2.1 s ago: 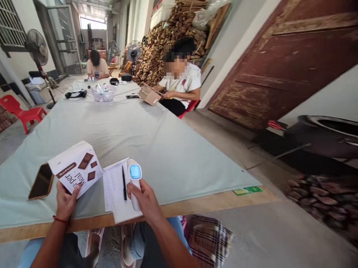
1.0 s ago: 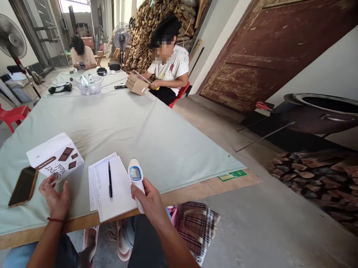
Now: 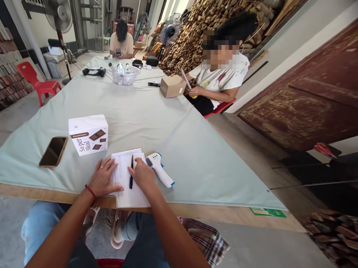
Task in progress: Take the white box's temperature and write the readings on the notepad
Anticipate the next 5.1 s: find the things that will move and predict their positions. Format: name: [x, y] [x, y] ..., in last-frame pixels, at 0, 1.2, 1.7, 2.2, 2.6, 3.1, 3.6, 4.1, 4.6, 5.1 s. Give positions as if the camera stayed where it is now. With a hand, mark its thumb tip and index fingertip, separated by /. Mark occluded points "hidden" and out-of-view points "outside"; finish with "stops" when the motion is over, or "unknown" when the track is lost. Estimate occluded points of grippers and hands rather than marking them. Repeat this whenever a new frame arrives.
black pen: [131, 173] [145, 181] stops
left hand: [123, 190]/[119, 166] [122, 184]/[119, 168] [120, 182]/[119, 168] stops
right hand: [133, 167]/[133, 162] [129, 177]/[129, 179] stops

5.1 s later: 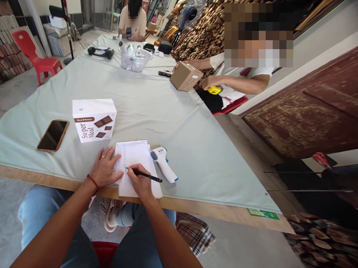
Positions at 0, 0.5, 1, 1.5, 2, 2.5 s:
white Super Meal box: [94, 120] [94, 120] [94, 120] [94, 120] [92, 121] [96, 134]
white and blue infrared thermometer: [163, 164] [163, 164] [163, 164] [163, 164] [158, 158] [130, 165]
black pen: [144, 174] [145, 175] [145, 175] [149, 177] [137, 167] [137, 167]
right hand: [130, 169]/[129, 172] [130, 169]/[130, 172] [131, 169]/[130, 172] [140, 163]/[135, 160] [156, 164]/[162, 161] [123, 169]/[120, 174]

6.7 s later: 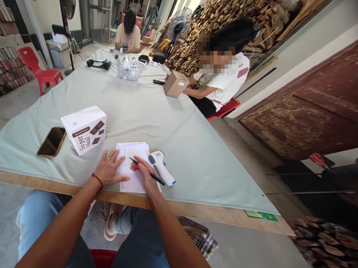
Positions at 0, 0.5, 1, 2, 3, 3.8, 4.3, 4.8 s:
white and blue infrared thermometer: [161, 167] [161, 167] [161, 167] [161, 167] [161, 167] [161, 167] [161, 167] [157, 159]
black pen: [148, 172] [144, 170] [143, 170] [144, 170] [144, 170] [145, 170] [138, 168] [130, 165]
left hand: [128, 179]/[124, 158] [122, 171]/[124, 159] [123, 171]/[124, 159] [123, 171]/[123, 159] [123, 171]/[123, 159] [122, 171]/[124, 159] [120, 170]/[122, 160] unknown
right hand: [139, 162]/[134, 159] [130, 168]/[130, 169] [129, 168]/[129, 169] [130, 168]/[130, 169] [131, 168]/[131, 169] [132, 169]/[131, 170] [140, 161]/[132, 155] [153, 162]/[155, 160]

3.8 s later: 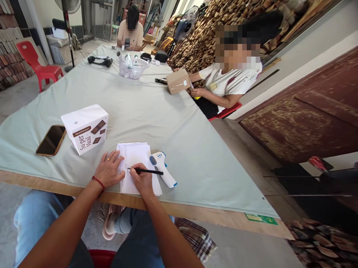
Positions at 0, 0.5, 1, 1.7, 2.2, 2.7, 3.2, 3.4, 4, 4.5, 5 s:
white Super Meal box: [86, 129] [86, 129] [89, 130] [93, 131] [94, 132] [94, 132] [94, 132] [93, 133] [86, 124] stops
white and blue infrared thermometer: [162, 168] [162, 168] [158, 160] [107, 156] [106, 157] [104, 157] [105, 157] [111, 158] [154, 168] [182, 174] [165, 153]
black pen: [145, 171] [138, 169] [130, 165] stops
right hand: [132, 169]/[132, 170] [141, 162]/[133, 155] [154, 162]/[156, 161] [99, 158]/[99, 162] [97, 159]/[98, 165] [96, 158]/[97, 165] [97, 159]/[97, 165] [102, 159]/[102, 166] [138, 169]/[134, 173] [163, 173]/[154, 172] [158, 159]/[163, 154]

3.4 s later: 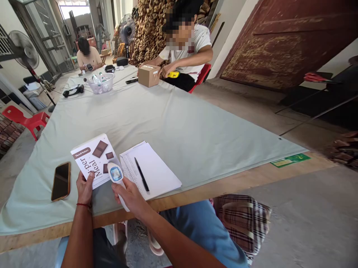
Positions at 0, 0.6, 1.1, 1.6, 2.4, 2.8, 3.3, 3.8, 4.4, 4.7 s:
white Super Meal box: [95, 161] [84, 157] stops
white and blue infrared thermometer: [117, 179] [155, 174] [183, 166] [165, 148] [170, 158] stops
black pen: [142, 175] [142, 175] [142, 175] [142, 175] [155, 174] [161, 171] [159, 175] stops
left hand: [92, 172]/[90, 169] [91, 169]/[78, 167] [99, 179]/[88, 180] [120, 165]/[119, 164] [134, 175]/[134, 169] [136, 181]/[134, 169] stops
right hand: [111, 183]/[115, 189] [145, 179]/[145, 183] [170, 172]/[163, 172] [163, 156]/[166, 148] [146, 171]/[143, 166] [145, 175]/[145, 175] [143, 178]/[144, 179] stops

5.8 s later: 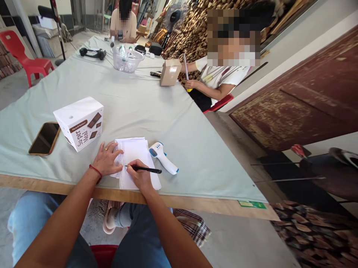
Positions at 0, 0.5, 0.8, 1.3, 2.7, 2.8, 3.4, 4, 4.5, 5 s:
white Super Meal box: [79, 124] [79, 124] [79, 124] [79, 124] [79, 124] [79, 124] [79, 124] [79, 119] [97, 140] [97, 138]
white and blue infrared thermometer: [162, 158] [162, 158] [162, 158] [162, 158] [158, 150] [153, 149] [161, 150] [151, 161] [117, 154] [111, 148]
black pen: [144, 168] [146, 169] [146, 169] [147, 169] [142, 158] stops
right hand: [129, 166]/[129, 168] [130, 165]/[130, 167] [130, 165]/[130, 167] [131, 166]/[130, 168] [157, 158]/[164, 150] [157, 158]/[163, 152] [158, 158]/[163, 149] [142, 166]/[137, 162] [108, 156]/[108, 164] [104, 151]/[104, 159]

